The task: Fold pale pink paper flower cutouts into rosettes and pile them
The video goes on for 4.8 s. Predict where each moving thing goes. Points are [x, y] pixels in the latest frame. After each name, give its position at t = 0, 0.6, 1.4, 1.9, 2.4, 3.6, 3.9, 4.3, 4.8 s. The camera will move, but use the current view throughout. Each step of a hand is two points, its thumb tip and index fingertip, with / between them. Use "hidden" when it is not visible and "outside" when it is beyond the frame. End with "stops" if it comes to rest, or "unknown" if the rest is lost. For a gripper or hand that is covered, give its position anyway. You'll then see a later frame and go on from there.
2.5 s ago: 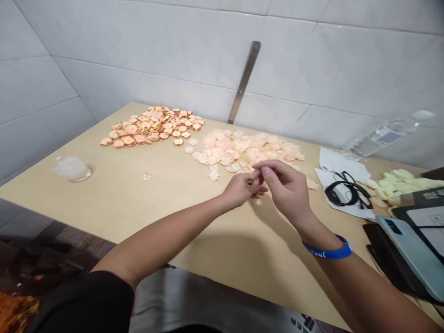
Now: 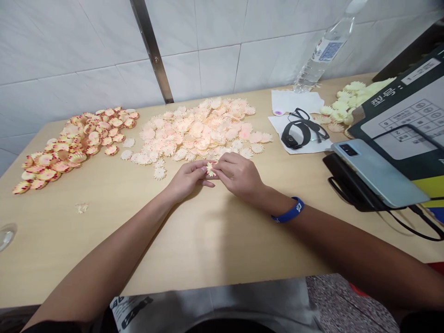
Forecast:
left hand: [214, 169]/[219, 168] [218, 170]/[223, 168] [216, 169]/[216, 160] [218, 171]/[221, 167] [218, 169]/[222, 166] [208, 163]/[209, 159] [210, 170]/[209, 162] [211, 168]/[207, 163] [215, 170]/[214, 172]
right hand: [215, 168]/[213, 175] [217, 166]/[216, 172] [210, 170]/[210, 170] [214, 166]/[213, 171] [212, 167]/[209, 168] [210, 165]/[213, 167] [210, 164]/[214, 167] [205, 173]/[216, 170] [218, 157]/[232, 171]

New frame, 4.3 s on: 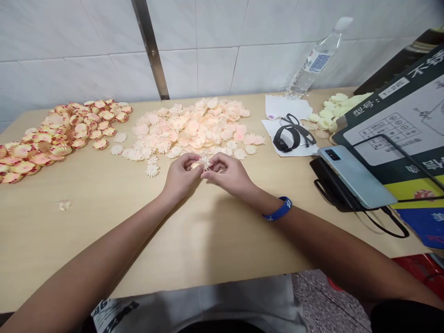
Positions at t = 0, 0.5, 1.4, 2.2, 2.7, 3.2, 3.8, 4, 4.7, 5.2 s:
red-edged paper flower stack: [200, 165] [204, 171] [201, 168] [200, 172] [207, 169] [208, 164] [204, 173] stops
pale pink paper flower cutout: [206, 162] [214, 164] [224, 154] hidden hidden hidden hidden hidden hidden hidden
left hand: [204, 167]/[200, 162] [208, 169]/[207, 171] [210, 166]/[204, 169] [211, 167]/[202, 178] [204, 168]/[204, 171] [209, 161]/[210, 170] [210, 169]/[200, 180] [212, 170]/[201, 178] [205, 162]/[198, 180] [215, 172]/[197, 177]
right hand: [198, 171]/[209, 168] [212, 155]/[224, 170] [227, 149]/[224, 145] [207, 171]/[208, 182] [209, 157]/[209, 177] [209, 167]/[212, 170] [207, 171]/[212, 180] [207, 171]/[212, 178] [205, 176]/[207, 184] [204, 180]/[207, 178]

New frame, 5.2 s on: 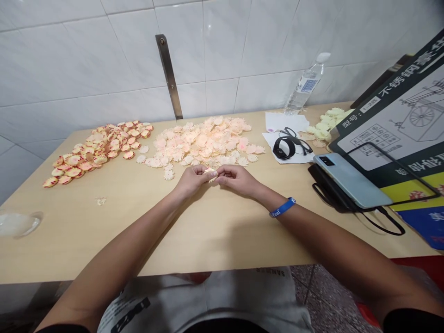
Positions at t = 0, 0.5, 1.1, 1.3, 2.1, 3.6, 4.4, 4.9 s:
left hand: [222, 173]/[207, 179] [220, 172]/[217, 176] [217, 170]/[216, 173] [219, 175]/[218, 173] [213, 174]/[213, 179] [218, 175]/[219, 173] [207, 165]/[206, 166] [212, 169]/[214, 172]
right hand: [213, 180]/[215, 180] [215, 174]/[216, 179] [220, 169]/[218, 171] [218, 171]/[217, 170] [216, 170]/[217, 169] [218, 176]/[222, 177] [218, 176]/[221, 177] [212, 171]/[217, 178]

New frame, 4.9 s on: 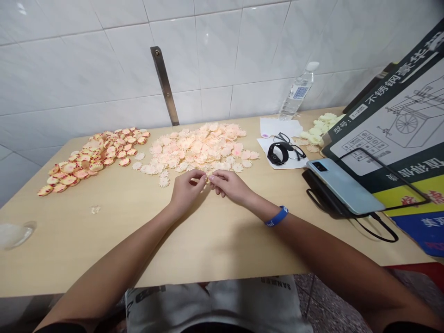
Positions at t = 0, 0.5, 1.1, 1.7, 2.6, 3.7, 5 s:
pale pink paper flower cutout: [203, 179] [204, 179] [200, 174] [190, 167] hidden hidden hidden
left hand: [206, 177]/[208, 179] [206, 177]/[206, 180] [204, 172]/[199, 179] [190, 167]/[189, 159] [208, 179]/[205, 182] [198, 169]/[194, 174] [211, 179]/[202, 189]
right hand: [206, 178]/[212, 185] [208, 180]/[213, 186] [208, 179]/[218, 190] [211, 176]/[217, 188] [209, 184]/[219, 195] [211, 185]/[220, 193] [210, 186]/[215, 191]

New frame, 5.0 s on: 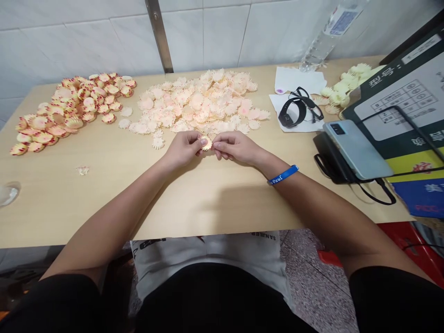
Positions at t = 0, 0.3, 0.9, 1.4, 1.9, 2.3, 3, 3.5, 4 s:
pale pink paper flower cutout: hidden hidden hidden [218, 133] [273, 91] [231, 117] [219, 127] hidden hidden
left hand: [212, 140]/[201, 151] [211, 138]/[200, 153] [214, 139]/[197, 154] [216, 140]/[208, 149] [211, 138]/[202, 148] [210, 140]/[203, 145] [212, 144]/[201, 144] [215, 144]/[209, 143] [216, 143]/[210, 151]
right hand: [210, 147]/[215, 153] [208, 149]/[217, 158] [207, 147]/[209, 149] [218, 134]/[222, 137] [255, 102]/[265, 100] [228, 118]/[231, 117] [224, 126]/[220, 124] [210, 139]/[211, 144] [211, 140]/[213, 146]

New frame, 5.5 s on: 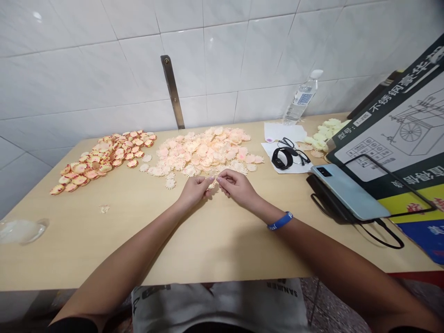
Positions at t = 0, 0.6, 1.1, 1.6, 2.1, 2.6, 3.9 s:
red-edged paper flower stack: [212, 184] [213, 185] [216, 190] [217, 185] [222, 191] [212, 182] [218, 186]
left hand: [217, 175]/[206, 193] [222, 186]/[217, 194] [219, 181]/[214, 194] [221, 188]/[215, 195] [219, 192]/[215, 199] [212, 185]/[211, 190] [215, 189]/[211, 192]
right hand: [214, 179]/[218, 183] [218, 183]/[218, 188] [217, 184]/[215, 188] [219, 183]/[220, 185] [223, 187]/[230, 189] [213, 183]/[218, 189] [222, 187]/[233, 191]

